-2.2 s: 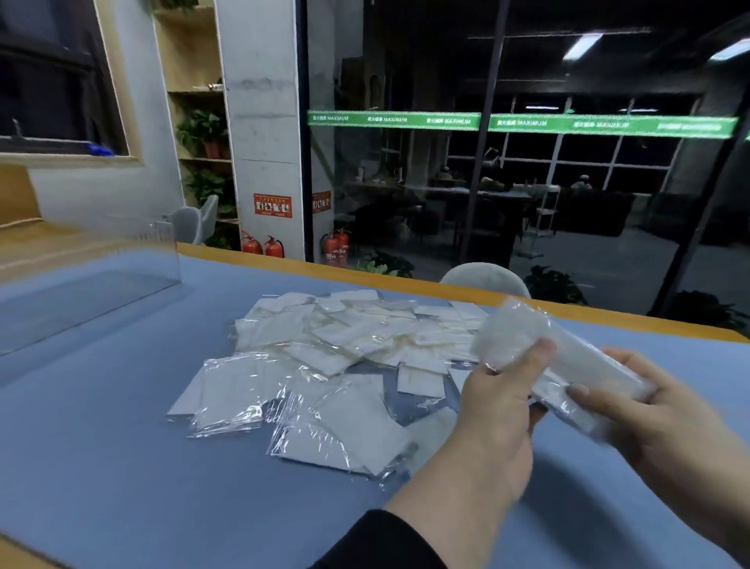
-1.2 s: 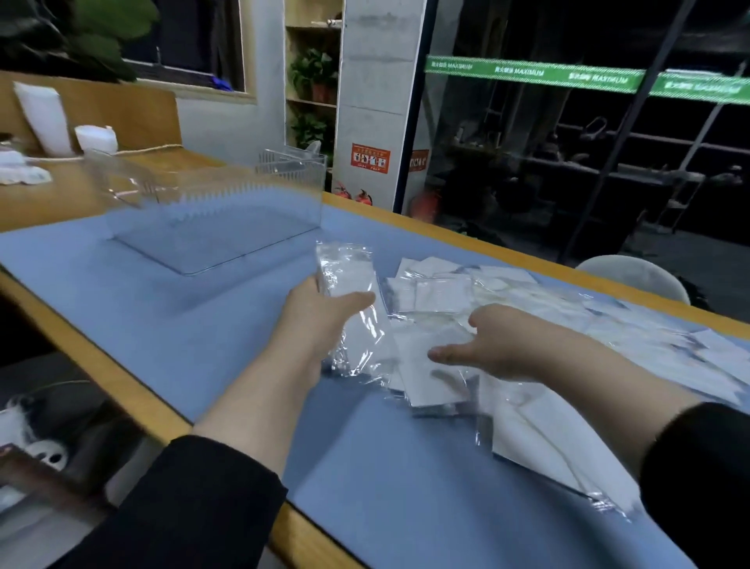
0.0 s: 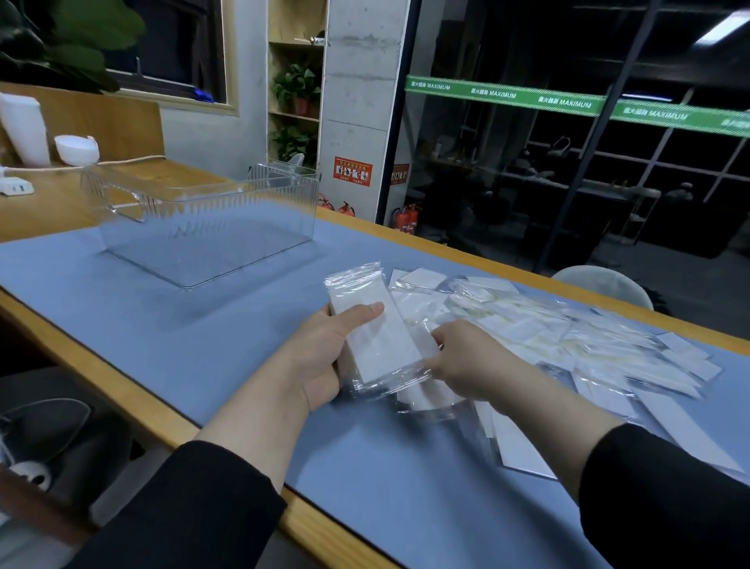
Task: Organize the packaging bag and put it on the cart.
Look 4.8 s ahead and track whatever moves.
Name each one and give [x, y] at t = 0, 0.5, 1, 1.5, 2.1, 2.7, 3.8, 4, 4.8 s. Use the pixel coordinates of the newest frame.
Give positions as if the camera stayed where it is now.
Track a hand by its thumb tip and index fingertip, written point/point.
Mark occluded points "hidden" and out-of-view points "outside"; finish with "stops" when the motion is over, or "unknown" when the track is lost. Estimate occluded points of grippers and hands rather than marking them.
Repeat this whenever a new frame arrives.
stack of white packaging bags: [375, 328] [401, 308] [521, 293] [746, 348] outside outside outside outside outside
bunch of white packaging bags: [429, 375] [461, 333] [588, 307] outside outside outside outside outside hidden
left hand: [384, 310]/[381, 300] [417, 287]/[427, 295] [541, 260]/[537, 267] outside/[743, 310] outside outside outside outside outside
right hand: [417, 368]/[436, 370] [443, 321]/[453, 320] [556, 316]/[543, 309] outside outside outside outside outside outside

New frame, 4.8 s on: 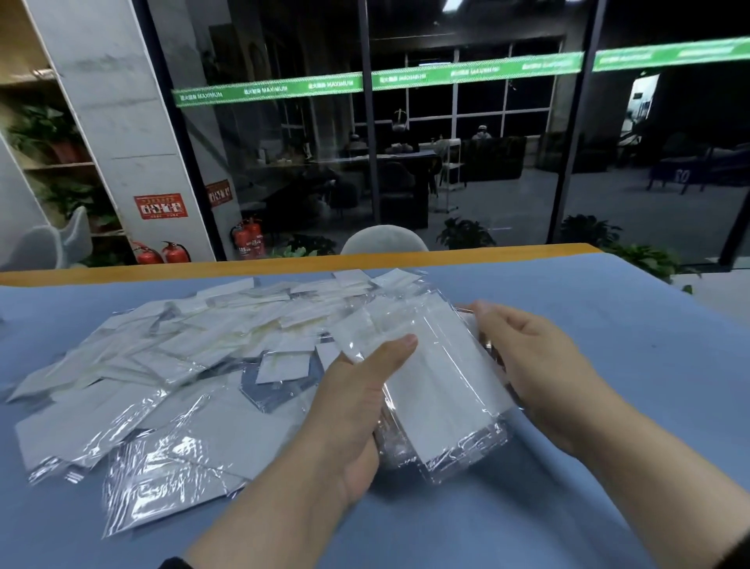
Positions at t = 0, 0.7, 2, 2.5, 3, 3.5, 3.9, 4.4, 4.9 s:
stack of white packaging bags: [424, 378] [406, 369] [428, 384] [431, 395] [429, 389] [428, 393] [578, 431] hidden hidden
left hand: [419, 342]/[423, 332] [396, 335]/[383, 326] [386, 336]/[396, 344] [400, 339]/[399, 345] [389, 339]/[405, 346] [384, 319]/[406, 343] [565, 476]/[542, 386] unknown
right hand: [468, 306]/[441, 321] [568, 268]/[544, 273] [433, 400]/[443, 322] [433, 420]/[423, 350] [444, 406]/[432, 357] [448, 407]/[429, 370] [601, 471]/[603, 419] unknown

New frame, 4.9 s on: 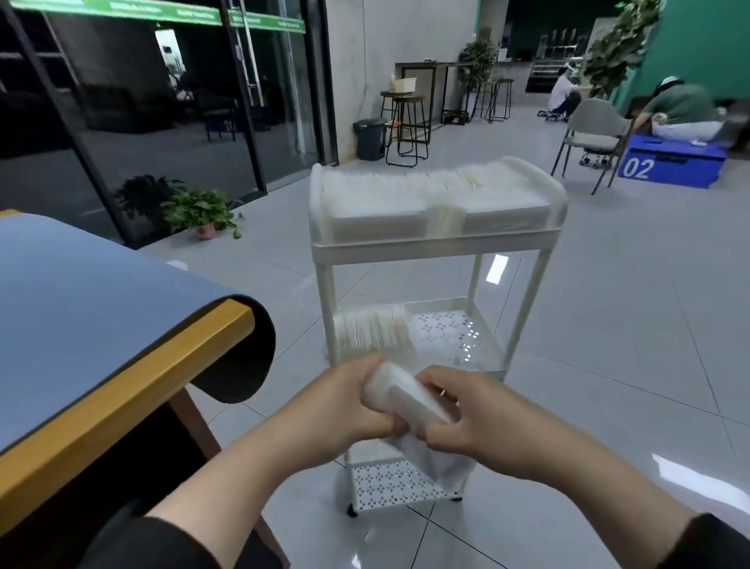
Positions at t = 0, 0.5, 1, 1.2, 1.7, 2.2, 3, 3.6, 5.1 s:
stack of white packaging bags: [412, 417] [446, 314] [420, 325] [419, 326] [425, 328] [427, 327] [427, 327] hidden hidden
left hand: [399, 430]/[394, 395] [402, 338]/[402, 310] [416, 346]/[408, 345] [426, 349]/[407, 325] [429, 343]/[408, 309] [425, 335]/[411, 309] [223, 383]/[237, 364] unknown
right hand: [419, 431]/[418, 408] [448, 320]/[461, 309] [412, 318]/[436, 312] [431, 308]/[435, 327] [443, 324]/[438, 344] [454, 323]/[458, 345] [270, 395]/[258, 405] unknown

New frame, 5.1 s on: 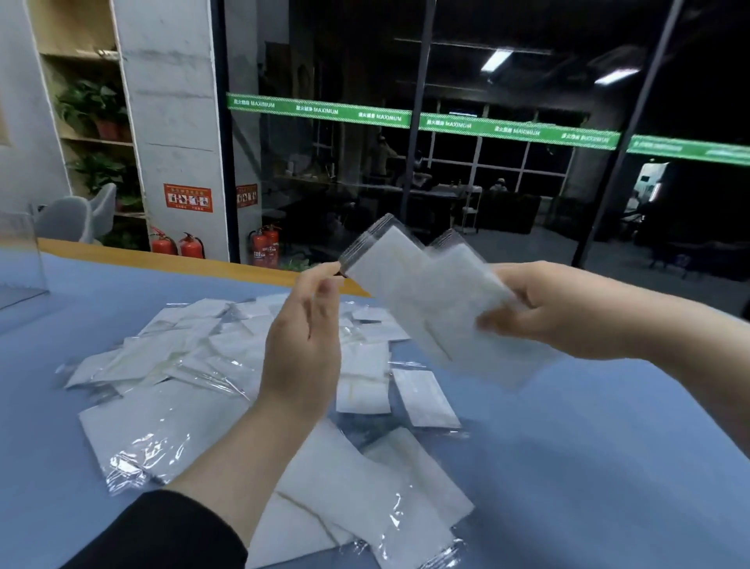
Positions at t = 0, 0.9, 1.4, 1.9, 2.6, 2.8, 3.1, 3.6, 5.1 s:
second stack of white packaging bags: [451, 307] [467, 410] [470, 421] [475, 404] [354, 310] [351, 310] [342, 306] [338, 306] [352, 311]
small bunch of white packaging bags: hidden [477, 328] [477, 328] [477, 328] [463, 323] [462, 324] [445, 297] [412, 313] [477, 308]
left hand: [324, 271]/[343, 262] [402, 329]/[416, 354] [447, 353]/[456, 372] [469, 402]/[455, 368] [351, 317]/[347, 326] [350, 317]/[337, 331] [342, 315]/[323, 332] [340, 318]/[329, 332] [348, 320]/[322, 339]
right hand: [469, 317]/[457, 311] [499, 435]/[505, 384] [488, 432]/[490, 390] [497, 422]/[496, 393] [463, 318]/[498, 336] [456, 324]/[486, 333] [454, 301]/[468, 310] [401, 315]/[426, 314] [485, 315]/[502, 271]

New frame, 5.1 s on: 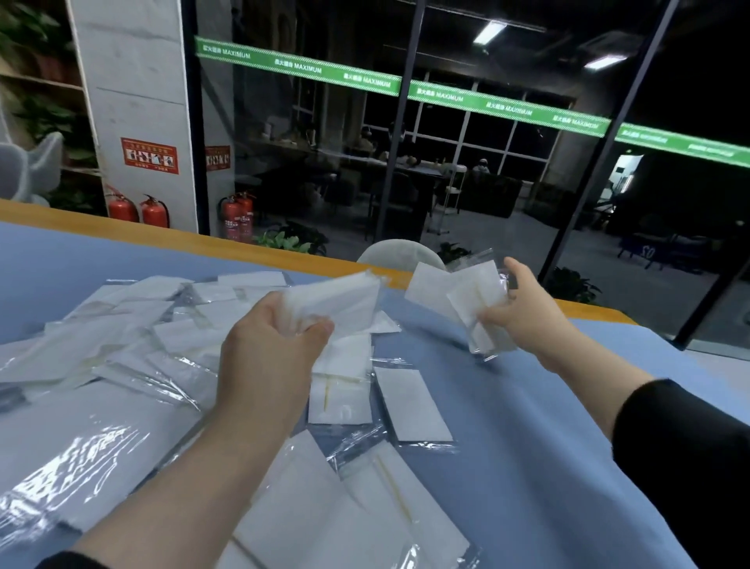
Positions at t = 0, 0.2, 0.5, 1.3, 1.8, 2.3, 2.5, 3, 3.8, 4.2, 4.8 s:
second stack of white packaging bags: [332, 305] [357, 312] [509, 346] [599, 475] [600, 479] [605, 459] [585, 477] [581, 477] [549, 388] outside outside
small bunch of white packaging bags: [471, 300] [545, 335] [668, 404] hidden hidden hidden hidden hidden hidden hidden hidden
loose bunch of white packaging bags: hidden hidden hidden [288, 531] [288, 531] [288, 531] [288, 531] [288, 531] [288, 531] [288, 531] [318, 520]
left hand: [326, 315]/[294, 340] [354, 322]/[334, 327] [505, 370]/[498, 357] [572, 380]/[568, 422] [588, 420]/[581, 452] [584, 405]/[577, 411] [563, 410]/[553, 445] [546, 394]/[550, 418] [542, 356]/[528, 350] outside outside
right hand: [480, 309]/[501, 260] [563, 354]/[554, 326] [677, 418]/[680, 405] [601, 496]/[584, 400] [603, 495]/[610, 397] [593, 471]/[607, 419] [582, 504]/[588, 403] [585, 488]/[589, 436] [604, 463]/[552, 371] outside/[307, 513] outside/[290, 435]

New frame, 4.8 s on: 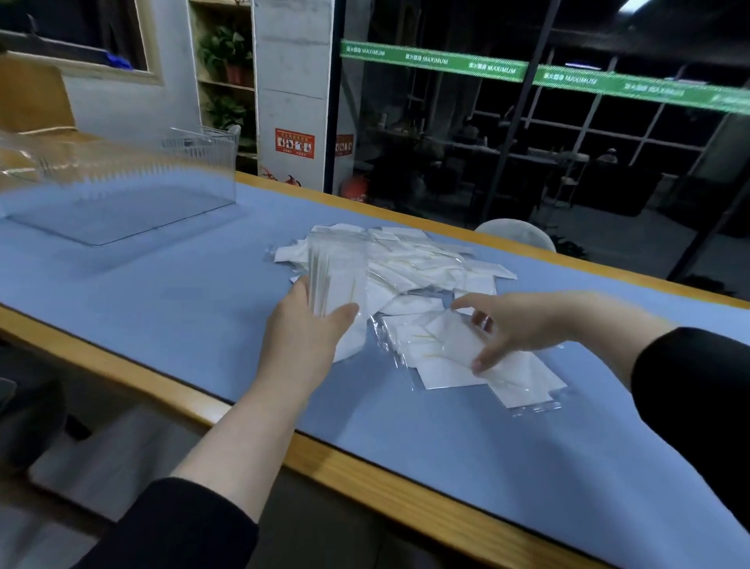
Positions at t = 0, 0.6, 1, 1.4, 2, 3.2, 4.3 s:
second stack of white packaging bags: [337, 291] [340, 289] [339, 290] [455, 305] [576, 285] [651, 331] [657, 314]
loose bunch of white packaging bags: [469, 352] [476, 350] [514, 292] [594, 289] [667, 368] [694, 326] [679, 320]
left hand: [351, 303]/[336, 289] [361, 299]/[340, 281] [358, 300]/[341, 282] [476, 294]/[467, 299] [610, 285]/[585, 281] [707, 343]/[697, 330] [687, 319]/[676, 306]
right hand: [469, 372]/[451, 309] [459, 361]/[452, 311] [505, 289]/[514, 262] [600, 287]/[603, 267] [674, 350]/[678, 329] [701, 320]/[696, 340] [688, 334]/[714, 312]

